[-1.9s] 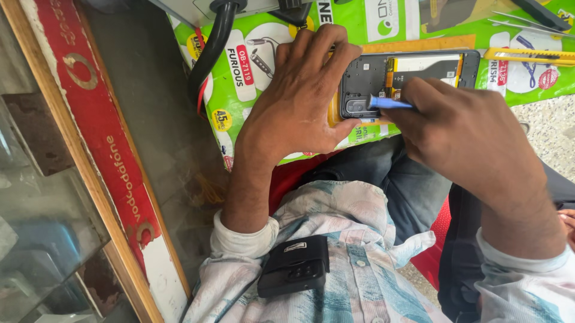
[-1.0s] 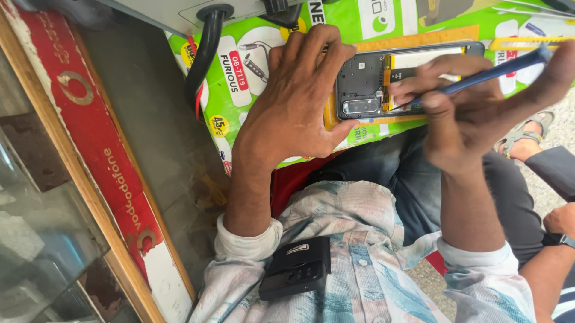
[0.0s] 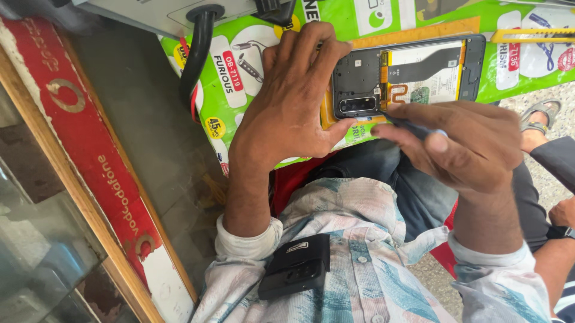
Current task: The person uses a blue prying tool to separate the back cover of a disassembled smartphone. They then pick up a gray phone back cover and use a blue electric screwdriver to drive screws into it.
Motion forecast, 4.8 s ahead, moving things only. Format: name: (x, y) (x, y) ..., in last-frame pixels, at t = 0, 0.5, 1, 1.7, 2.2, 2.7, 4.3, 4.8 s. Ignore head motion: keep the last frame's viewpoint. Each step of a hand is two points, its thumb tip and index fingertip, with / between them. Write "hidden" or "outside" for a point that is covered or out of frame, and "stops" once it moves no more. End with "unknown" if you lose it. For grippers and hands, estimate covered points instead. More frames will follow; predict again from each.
blue precision screwdriver: (415, 129) (426, 125) (431, 126) (427, 124) (424, 127) (424, 127) hidden hidden
left hand: (348, 129)/(348, 47) (358, 127)/(344, 49) (353, 113)/(348, 50) (337, 118)/(345, 43) (348, 127)/(351, 40) stops
right hand: (384, 140)/(418, 131) (403, 133)/(458, 121) (407, 130)/(447, 125) (401, 137)/(442, 116) (406, 130)/(459, 118) (408, 136)/(452, 118) unknown

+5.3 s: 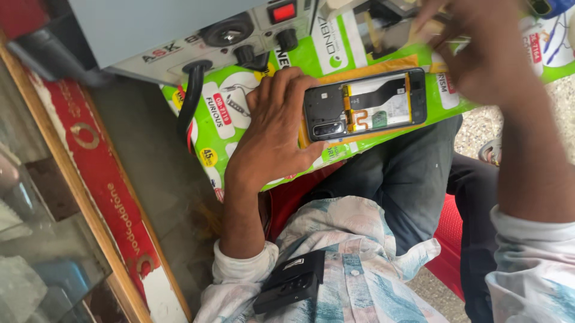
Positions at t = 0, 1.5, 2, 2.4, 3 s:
blue precision screwdriver: hidden (345, 70) (328, 82) (319, 109) (316, 98)

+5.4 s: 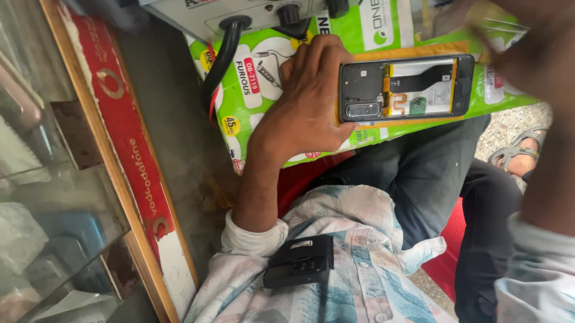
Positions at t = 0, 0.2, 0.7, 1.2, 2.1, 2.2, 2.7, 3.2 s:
blue precision screwdriver: hidden (383, 75) (372, 82) (447, 49) (361, 87) (371, 97) (362, 95) (361, 98)
right hand: (423, 64)/(417, 52) (372, 105)/(363, 94) (367, 107)/(351, 96) (404, 73)/(407, 30) (357, 99)/(384, 71) (351, 106)/(381, 78) (353, 108)/(361, 77) (352, 115)/(366, 88)

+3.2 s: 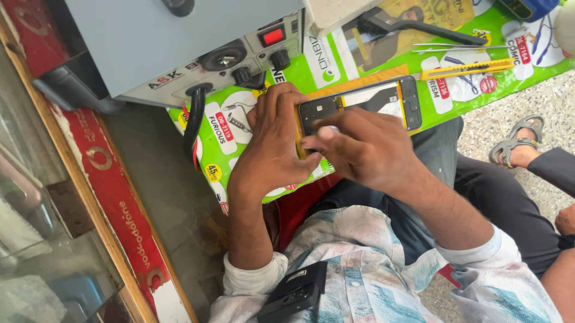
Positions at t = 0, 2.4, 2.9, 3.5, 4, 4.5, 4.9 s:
blue precision screwdriver: (322, 133) hidden hidden (410, 12) (340, 102) (353, 90) (353, 100)

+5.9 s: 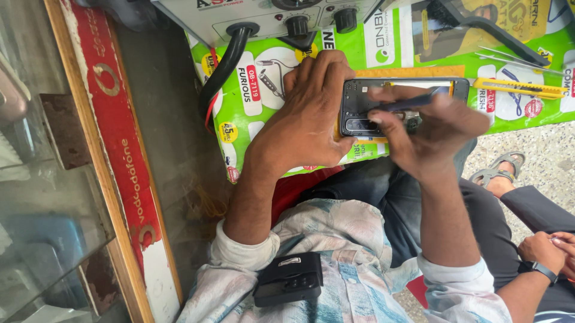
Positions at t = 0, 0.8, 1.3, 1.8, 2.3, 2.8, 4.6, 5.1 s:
blue precision screwdriver: (409, 103) (390, 114) hidden hidden hidden hidden hidden hidden
left hand: (349, 142)/(350, 75) (349, 142)/(350, 74) (346, 146)/(360, 83) (371, 135)/(393, 61) (373, 134)/(386, 54) (366, 138)/(382, 56) (375, 148)/(405, 54) (374, 145)/(401, 54)
right hand: (375, 117)/(426, 98) (365, 130)/(392, 111) (364, 140)/(381, 115) (390, 134)/(418, 110) (402, 124)/(415, 97) (394, 122)/(430, 92) unknown

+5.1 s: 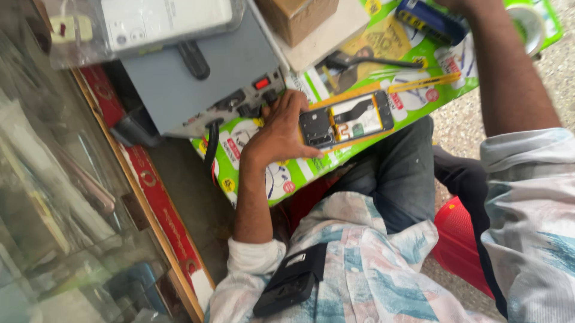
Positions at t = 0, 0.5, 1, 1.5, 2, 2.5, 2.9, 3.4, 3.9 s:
blue precision screwdriver: hidden hidden (321, 98) (332, 85) (328, 84) (320, 90) (306, 100) stops
left hand: (325, 157)/(313, 101) (324, 156)/(306, 106) (324, 156)/(302, 109) (324, 157)/(301, 107) (324, 155)/(303, 101) (324, 155)/(297, 98) (322, 154)/(297, 100) (321, 154)/(301, 104) (319, 154)/(301, 106)

